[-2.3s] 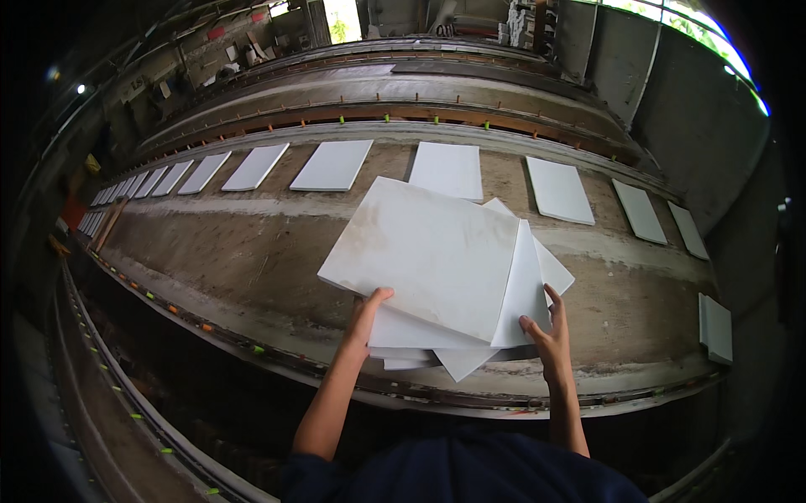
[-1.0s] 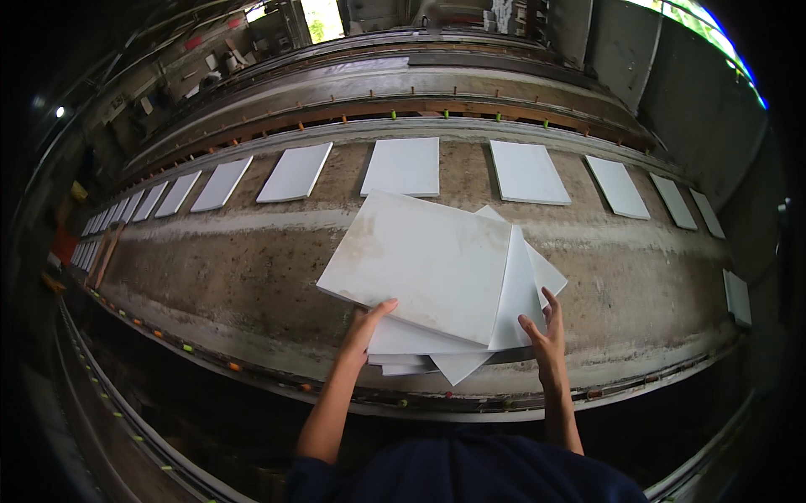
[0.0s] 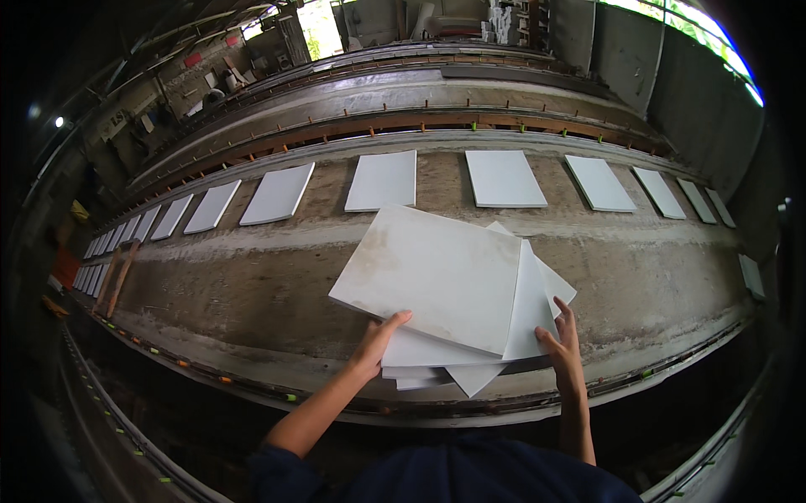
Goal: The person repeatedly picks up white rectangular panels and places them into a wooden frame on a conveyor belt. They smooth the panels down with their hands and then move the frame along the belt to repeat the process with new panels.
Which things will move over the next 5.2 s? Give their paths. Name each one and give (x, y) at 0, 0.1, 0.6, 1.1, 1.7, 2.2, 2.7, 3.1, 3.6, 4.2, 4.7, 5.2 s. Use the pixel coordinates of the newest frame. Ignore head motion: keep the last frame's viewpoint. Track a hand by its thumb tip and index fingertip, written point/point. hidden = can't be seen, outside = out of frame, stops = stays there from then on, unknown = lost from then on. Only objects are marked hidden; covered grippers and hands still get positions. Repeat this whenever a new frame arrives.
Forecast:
white panel with brown stain: (431, 277) (415, 279) (365, 284) (279, 280) (222, 289) (187, 277) (164, 279) (161, 275) (154, 219) (207, 202) (179, 199) (130, 254)
stack of white panels: (479, 322) (464, 324) (413, 324) (308, 319) (248, 319) (201, 306) (175, 302) (170, 298) (159, 243) (217, 224) (204, 218) (204, 218)
left hand: (410, 313)/(411, 314) (394, 315)/(397, 316) (346, 318)/(350, 317) (257, 307)/(270, 307) (208, 316)/(217, 318) (175, 302)/(184, 302) (156, 300)/(165, 302) (152, 295)/(160, 297) (146, 240)/(158, 235) (197, 216)/(204, 219) (169, 212)/(177, 213) (120, 246)/(127, 244)
right hand: (540, 331)/(557, 297) (527, 330)/(547, 294) (475, 327)/(495, 296) (355, 330)/(384, 301) (285, 322)/(304, 294) (223, 319)/(240, 291) (186, 307)/(201, 280) (180, 305)/(196, 283) (166, 239)/(182, 217) (240, 212)/(251, 200) (193, 205)/(196, 189) (129, 246)/(140, 233)

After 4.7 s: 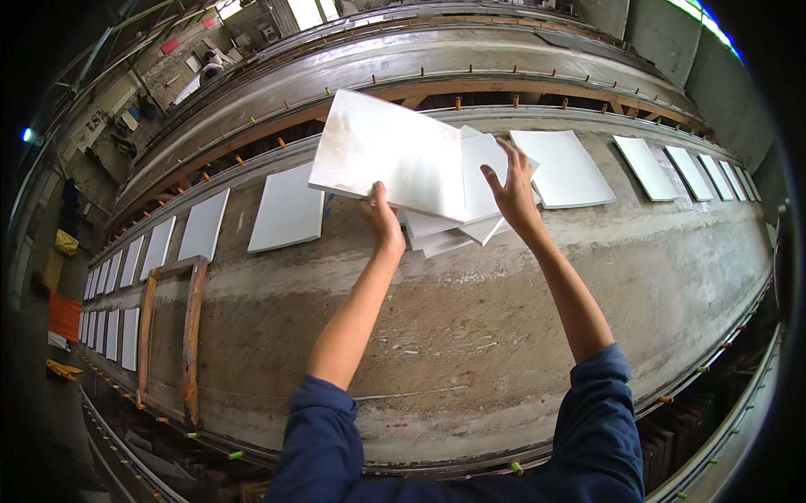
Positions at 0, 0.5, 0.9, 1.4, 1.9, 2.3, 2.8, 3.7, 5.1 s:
white panel with brown stain: (388, 157) (263, 308) (173, 333) (166, 329) (163, 335) (172, 342) (173, 346) stops
left hand: (370, 185)/(365, 189) (211, 289)/(225, 278) (148, 326)/(142, 303) (149, 330)/(140, 311) (150, 333)/(149, 324) (163, 347)/(162, 338) (165, 350)/(164, 341) (167, 351)/(164, 341) (176, 332)/(164, 313)
right hand: (480, 171)/(496, 141) (301, 288)/(330, 245) (190, 323)/(204, 288) (182, 317)/(194, 294) (176, 330)/(185, 307) (186, 341)/(195, 320) (187, 344)/(194, 323) (195, 347)/(200, 330) (180, 324)/(186, 306)

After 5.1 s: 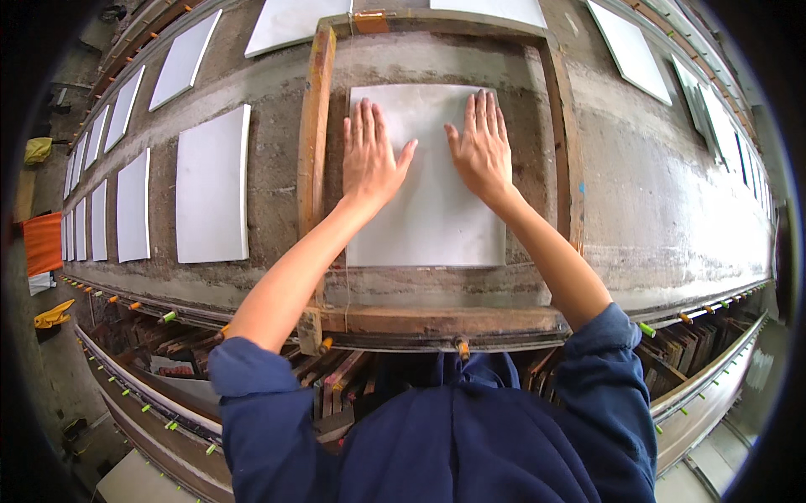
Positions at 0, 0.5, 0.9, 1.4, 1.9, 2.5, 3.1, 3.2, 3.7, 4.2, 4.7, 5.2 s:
wooden frame: (440, 176) (440, 176) (449, 175) (638, 154) (624, 180) (630, 197) (622, 200) (623, 196) (619, 198) (620, 188) stops
left hand: (414, 143)/(375, 103) (403, 213)/(388, 151) (311, 190)/(282, 141) (510, 124)/(494, 38) (541, 177)/(544, 119) (549, 191)/(558, 145) (546, 202)/(559, 175) (544, 202)/(559, 178) (544, 213)/(566, 195) (678, 196)/(685, 154) (711, 156)/(706, 141) (719, 154)/(709, 136)
right hand: (449, 126)/(477, 95) (489, 190)/(504, 146) (566, 186)/(588, 143) (696, 185)/(718, 157) (668, 200)/(684, 174) (673, 219)/(684, 196) (671, 215)/(678, 194) (670, 215)/(674, 196) (668, 224)/(664, 213) (701, 224)/(707, 202) (719, 176)/(717, 167) (711, 147)/(720, 152)

